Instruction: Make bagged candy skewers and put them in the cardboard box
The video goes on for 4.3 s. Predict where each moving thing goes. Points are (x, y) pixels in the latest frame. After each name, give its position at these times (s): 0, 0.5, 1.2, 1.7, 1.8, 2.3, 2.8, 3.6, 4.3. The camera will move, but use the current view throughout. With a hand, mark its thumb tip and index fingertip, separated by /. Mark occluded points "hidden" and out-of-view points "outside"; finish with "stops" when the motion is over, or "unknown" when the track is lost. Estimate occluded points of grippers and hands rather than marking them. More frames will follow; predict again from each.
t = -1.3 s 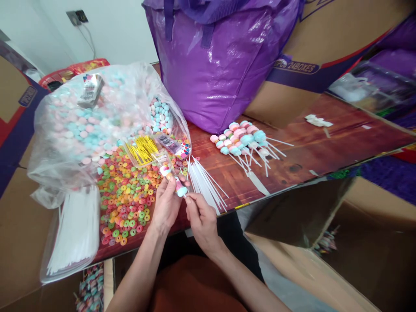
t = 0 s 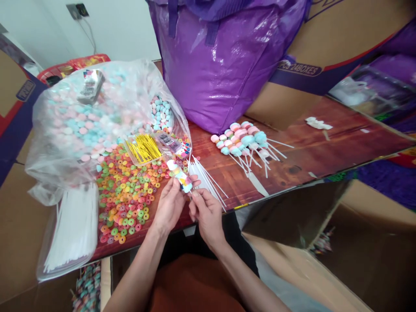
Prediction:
left hand: (180, 178)/(185, 178) (181, 183)/(183, 178) (184, 190)/(186, 184) (183, 190)/(186, 189) (182, 190)/(186, 190) (183, 195)/(185, 197) (183, 193)/(182, 192) (179, 191)/(181, 188) (180, 186)/(180, 192)

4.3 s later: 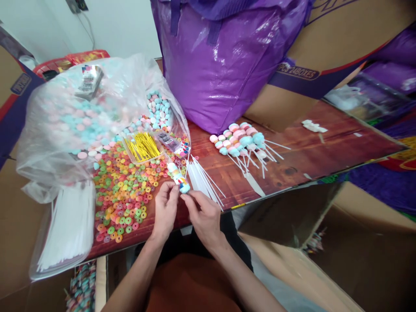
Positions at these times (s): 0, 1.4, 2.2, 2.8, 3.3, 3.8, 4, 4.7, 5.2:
marshmallow candy skewer: (180, 181) (181, 181) (182, 179) (183, 172) (184, 173) (183, 174) (181, 176) (187, 180) (188, 182)
clear printed candy wrapper: (176, 175) (175, 172) (178, 172) (180, 167) (182, 168) (180, 169) (178, 171) (183, 175) (185, 177)
left hand: (178, 185)/(179, 191) (184, 179)/(186, 182) (190, 180)/(191, 182) (185, 181)/(186, 176) (183, 186)/(184, 181) (180, 185)/(182, 184) (179, 187)/(182, 190) (187, 192)/(187, 194) (188, 194)/(188, 199)
right hand: (186, 195)/(184, 199) (190, 198)/(182, 196) (193, 197)/(186, 182) (193, 197)/(187, 183) (197, 195)/(190, 189) (195, 196)/(188, 191) (193, 196)/(188, 190) (198, 196)/(191, 196) (201, 203)/(189, 191)

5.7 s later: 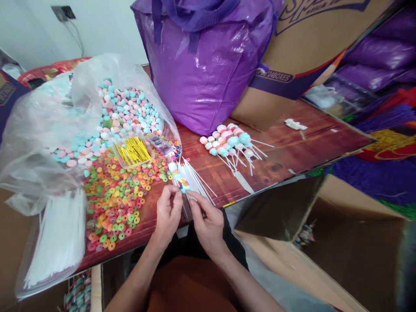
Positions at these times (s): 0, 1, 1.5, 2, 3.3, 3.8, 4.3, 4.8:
marshmallow candy skewer: (180, 181) (173, 187) (172, 185) (170, 184) (171, 184) (173, 179) (176, 177) (173, 178)
clear printed candy wrapper: (177, 176) (168, 181) (166, 175) (163, 174) (166, 175) (170, 174) (174, 171) (169, 173)
left hand: (179, 193)/(179, 195) (168, 172)/(175, 179) (179, 179)/(177, 181) (176, 177)/(174, 177) (178, 180)/(180, 186) (181, 186)/(178, 176) (175, 189)/(175, 188) (178, 195)/(177, 201)
right hand: (193, 202)/(186, 191) (185, 207)/(173, 193) (184, 208)/(174, 191) (185, 208)/(177, 192) (181, 200)/(173, 190) (184, 200)/(179, 206) stops

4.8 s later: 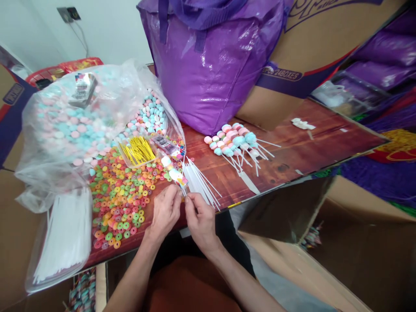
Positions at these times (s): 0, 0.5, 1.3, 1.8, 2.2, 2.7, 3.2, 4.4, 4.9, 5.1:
marshmallow candy skewer: (177, 178) (174, 179) (173, 179) (173, 181) (173, 179) (170, 180) (170, 181) (167, 184) stops
clear printed candy wrapper: (174, 172) (169, 174) (171, 174) (170, 175) (170, 174) (165, 174) (165, 176) (161, 177) stops
left hand: (183, 194)/(182, 201) (178, 197)/(179, 205) (171, 193)/(171, 187) (171, 191)/(173, 190) (171, 191)/(174, 189) (173, 193)/(176, 194) (160, 182)/(166, 184) (162, 174)/(168, 178) (168, 177)/(169, 180) (169, 179)/(171, 180)
right hand: (188, 200)/(184, 204) (186, 199)/(181, 203) (183, 203)/(178, 204) (183, 204)/(173, 189) (187, 206)/(176, 189) (187, 203)/(176, 187) (188, 202)/(172, 186) (185, 205)/(175, 187) (182, 206)/(175, 191) (179, 207)/(174, 192)

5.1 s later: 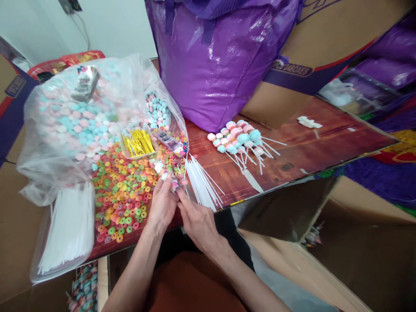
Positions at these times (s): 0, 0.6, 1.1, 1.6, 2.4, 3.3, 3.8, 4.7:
clear printed candy wrapper: (166, 174) (167, 174) (174, 175) (175, 174) (172, 174) (175, 176) (172, 175) (166, 179)
left hand: (173, 175)/(174, 176) (180, 180)/(183, 179) (185, 189)/(189, 196) (180, 192)/(183, 200) (178, 194)/(176, 207) (178, 193)/(179, 205) (179, 194)/(180, 201) (166, 185)/(177, 190)
right hand: (182, 203)/(177, 188) (180, 204)/(175, 183) (189, 200)/(181, 187) (188, 201)/(177, 189) (183, 195)/(174, 197) (188, 201)/(180, 191) (185, 201)/(177, 188) (183, 197)/(176, 194)

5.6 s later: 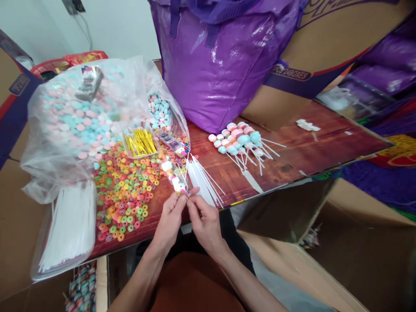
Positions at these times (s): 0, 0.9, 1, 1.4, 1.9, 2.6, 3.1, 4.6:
marshmallow candy skewer: (177, 183) (168, 183) (168, 183) (169, 184) (169, 183) (167, 185) (171, 184) (161, 179)
clear printed candy wrapper: (174, 178) (164, 180) (164, 180) (165, 183) (165, 182) (162, 183) (168, 182) (159, 173)
left hand: (188, 194)/(195, 188) (170, 179)/(169, 177) (171, 179)/(168, 177) (174, 181)/(169, 176) (168, 180)/(166, 179) (170, 180)/(169, 180) (179, 184)/(173, 180) (171, 181)/(159, 175)
right hand: (189, 202)/(186, 209) (183, 201)/(184, 198) (184, 198)/(185, 196) (190, 189)/(187, 190) (194, 192)/(189, 185) (182, 197)/(175, 191) (188, 198)/(184, 189) (176, 206)/(174, 215)

